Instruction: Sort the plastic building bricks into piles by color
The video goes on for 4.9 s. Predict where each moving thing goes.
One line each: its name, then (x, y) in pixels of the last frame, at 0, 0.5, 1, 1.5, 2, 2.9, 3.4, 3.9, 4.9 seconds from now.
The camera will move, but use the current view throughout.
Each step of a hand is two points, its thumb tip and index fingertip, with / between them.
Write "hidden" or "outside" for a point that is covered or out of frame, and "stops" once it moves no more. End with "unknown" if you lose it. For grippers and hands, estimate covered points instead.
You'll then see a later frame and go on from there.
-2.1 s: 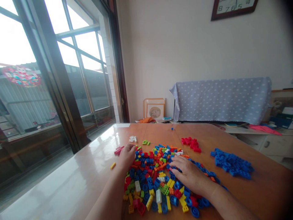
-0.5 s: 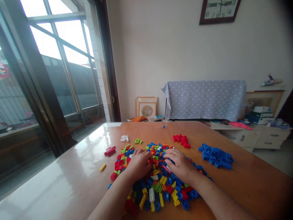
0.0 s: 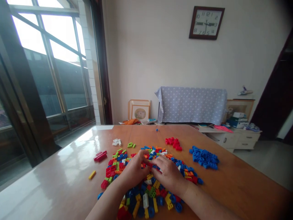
small red brick: (149, 164) (169, 145) (172, 144) (170, 144) (169, 144) hidden hidden hidden hidden
left hand: (147, 169)/(149, 155) (141, 158)/(143, 148) (140, 158)/(142, 154) (140, 157)/(142, 153) (139, 157)/(141, 154) (141, 167)/(142, 165) (142, 166)/(143, 164) (142, 165)/(142, 163) (142, 165)/(142, 166)
right hand: (153, 169)/(149, 164) (171, 147)/(169, 147) (173, 147)/(172, 147) (172, 146)/(170, 147) (171, 147)/(168, 147) (162, 163)/(160, 164) (154, 161)/(156, 161) unknown

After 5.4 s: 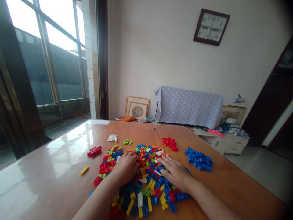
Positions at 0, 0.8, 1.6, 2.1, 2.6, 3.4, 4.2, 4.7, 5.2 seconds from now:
small white brick: (159, 153) (159, 153) (147, 150) (125, 142) (118, 142) stops
lime green brick: (126, 142) (126, 142) (126, 142) (126, 142) hidden hidden (134, 142) stops
left hand: (139, 163)/(139, 164) (138, 164)/(138, 165) (133, 160)/(133, 162) (108, 142)/(108, 143) (97, 144)/(98, 144) (97, 144)/(98, 145) (104, 144)/(105, 145) (120, 146)/(121, 149) (135, 159)/(135, 160)
right hand: (161, 171)/(158, 159) (162, 159)/(157, 155) (148, 150)/(149, 153) (123, 139)/(124, 141) (116, 137)/(119, 137) (118, 136)/(120, 137) (134, 142)/(132, 141) (138, 150)/(140, 152) (149, 160)/(146, 160)

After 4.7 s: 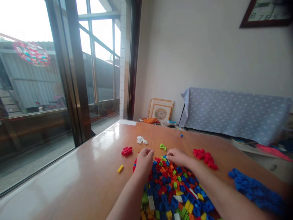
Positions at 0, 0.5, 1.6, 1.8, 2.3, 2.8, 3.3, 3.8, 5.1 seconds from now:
left hand: (153, 151)/(154, 154) (168, 169)/(168, 170) (179, 182)/(178, 181) (178, 174)/(178, 174) (141, 152)/(140, 153) (144, 150)/(144, 155) (144, 147)/(143, 153) (153, 147)/(153, 149) (167, 148)/(162, 155)
right hand: (169, 158)/(170, 160) (185, 174)/(180, 172) (206, 185)/(202, 185) (205, 187)/(204, 191) (204, 189)/(204, 195) (205, 189)/(202, 192) (206, 187)/(203, 191) (206, 186)/(203, 190) (210, 186)/(207, 189)

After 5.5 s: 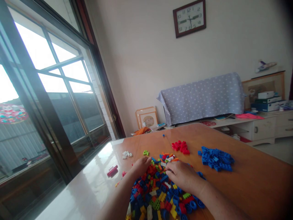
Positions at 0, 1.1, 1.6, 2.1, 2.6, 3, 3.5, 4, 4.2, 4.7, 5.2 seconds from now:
long thin blue brick: (164, 178) (164, 178) (164, 178) (164, 178) (164, 178) (156, 175) (148, 171) (139, 166) (132, 154) (120, 167) (146, 150)
right hand: (169, 171)/(170, 175) (182, 161)/(184, 167) (178, 181)/(177, 175) (172, 178)/(173, 175) (169, 179)/(165, 177) (168, 178)/(167, 177) (165, 179)/(163, 180) (164, 178)/(163, 177) (165, 176)/(165, 177) (165, 177)/(166, 179) (165, 174)/(165, 176)

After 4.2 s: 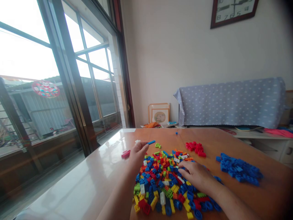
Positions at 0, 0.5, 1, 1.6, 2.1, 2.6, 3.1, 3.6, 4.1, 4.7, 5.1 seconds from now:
long thin blue brick: (151, 142) (137, 151) (160, 142) (172, 143) stops
left hand: (150, 145)/(150, 145) (136, 151)/(135, 153) (158, 142)/(157, 142) (171, 142)/(169, 141) (187, 153)/(185, 155) (197, 171)/(194, 167) (183, 171)/(187, 164) (185, 147)/(183, 146) (158, 129)/(158, 133) (147, 147)/(147, 150) (156, 158)/(157, 159)
right hand: (181, 170)/(180, 171) (181, 171)/(181, 173) (182, 168)/(181, 170) (185, 163)/(183, 164) (199, 148)/(196, 152) (198, 149)/(196, 153) (197, 152)/(194, 155) (196, 151)/(194, 155) (195, 152)/(193, 156) (182, 169)/(182, 172) (182, 170)/(180, 171)

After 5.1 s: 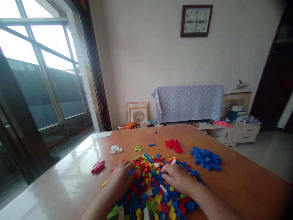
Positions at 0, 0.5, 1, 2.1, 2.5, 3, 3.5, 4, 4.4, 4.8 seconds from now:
small red brick: hidden hidden hidden (139, 171) (139, 171) (145, 170) (171, 153) (175, 150) (173, 149) (170, 148)
left hand: (137, 169)/(139, 168) (141, 179)/(143, 172) (138, 184)/(140, 183) (137, 178)/(142, 169) (139, 176)/(142, 172) (149, 184)/(149, 166) (141, 175)/(144, 168) (140, 174)/(141, 175) (140, 176)/(141, 175) (140, 179)/(142, 175)
right hand: (165, 175)/(164, 177) (167, 169)/(164, 170) (170, 172)/(168, 174) (168, 171)/(167, 174) (169, 170)/(167, 172) (153, 186)/(145, 178) (171, 157)/(170, 155) (176, 152)/(176, 152) (175, 151)/(173, 150) (173, 152)/(171, 151)

